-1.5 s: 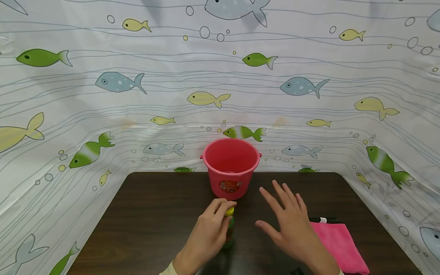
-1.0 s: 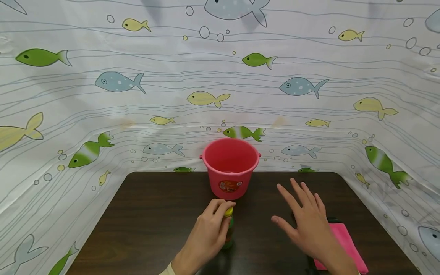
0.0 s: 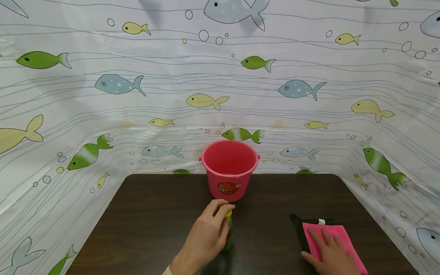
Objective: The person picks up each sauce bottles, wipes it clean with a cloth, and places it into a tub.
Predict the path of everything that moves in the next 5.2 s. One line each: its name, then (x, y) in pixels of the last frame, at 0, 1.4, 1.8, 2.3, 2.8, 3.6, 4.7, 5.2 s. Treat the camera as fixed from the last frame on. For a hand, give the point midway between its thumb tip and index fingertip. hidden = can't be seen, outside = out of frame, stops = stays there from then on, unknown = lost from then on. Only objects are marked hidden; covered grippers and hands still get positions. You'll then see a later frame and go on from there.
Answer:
pink cloth with black trim: (333, 243) (334, 238) (324, 232) (304, 228) (274, 230) (239, 239) (235, 239) (234, 250)
right hand: (302, 244) (309, 238) (314, 231) (306, 210) (276, 205) (232, 209) (227, 209) (227, 219)

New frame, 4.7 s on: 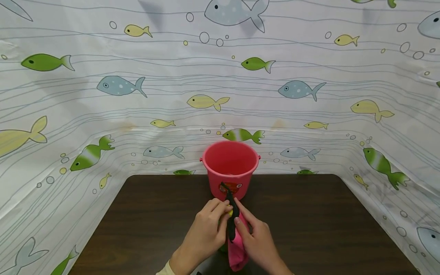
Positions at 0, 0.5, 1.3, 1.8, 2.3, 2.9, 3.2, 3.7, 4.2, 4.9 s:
pink cloth with black trim: (237, 235) (238, 245) (240, 250) (239, 248) (240, 239) (241, 228) (240, 227) (239, 227) (238, 230) (240, 241)
right hand: (228, 209) (228, 219) (229, 226) (230, 223) (230, 213) (236, 199) (234, 200) (230, 201) (228, 206) (228, 217)

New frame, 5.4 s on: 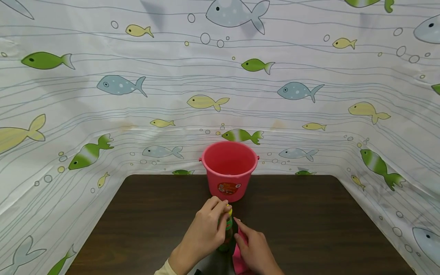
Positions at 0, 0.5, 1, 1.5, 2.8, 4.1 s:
pink cloth with black trim: (239, 251) (239, 250) (240, 246) (242, 236) (235, 233) (236, 251)
right hand: (227, 227) (227, 230) (231, 223) (237, 211) (227, 211) (227, 228)

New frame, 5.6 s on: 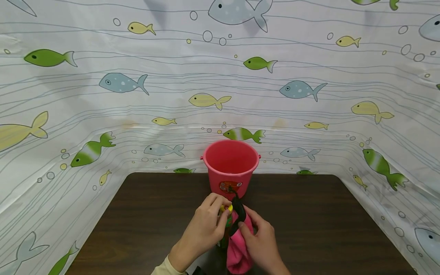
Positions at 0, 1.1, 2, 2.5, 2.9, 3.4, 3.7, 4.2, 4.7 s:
pink cloth with black trim: (239, 240) (240, 233) (236, 236) (238, 245) (238, 249) (239, 250) (240, 246) (240, 235) (241, 232)
right hand: (234, 214) (234, 208) (228, 219) (229, 226) (229, 229) (230, 228) (232, 224) (235, 213) (236, 211)

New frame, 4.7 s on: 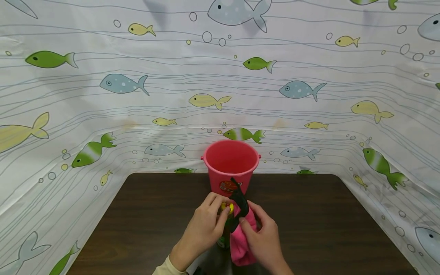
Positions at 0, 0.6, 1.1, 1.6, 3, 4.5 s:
pink cloth with black trim: (241, 231) (237, 233) (236, 237) (236, 247) (239, 237) (238, 232)
right hand: (236, 210) (231, 210) (226, 216) (227, 226) (233, 212) (231, 210)

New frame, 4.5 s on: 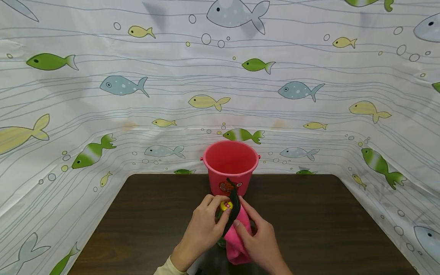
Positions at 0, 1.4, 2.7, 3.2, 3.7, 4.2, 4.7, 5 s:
pink cloth with black trim: (238, 231) (238, 249) (242, 232) (241, 231) (239, 229) (236, 232) (237, 241) (237, 246)
right hand: (230, 210) (228, 229) (238, 211) (236, 210) (232, 209) (228, 214) (229, 223) (229, 228)

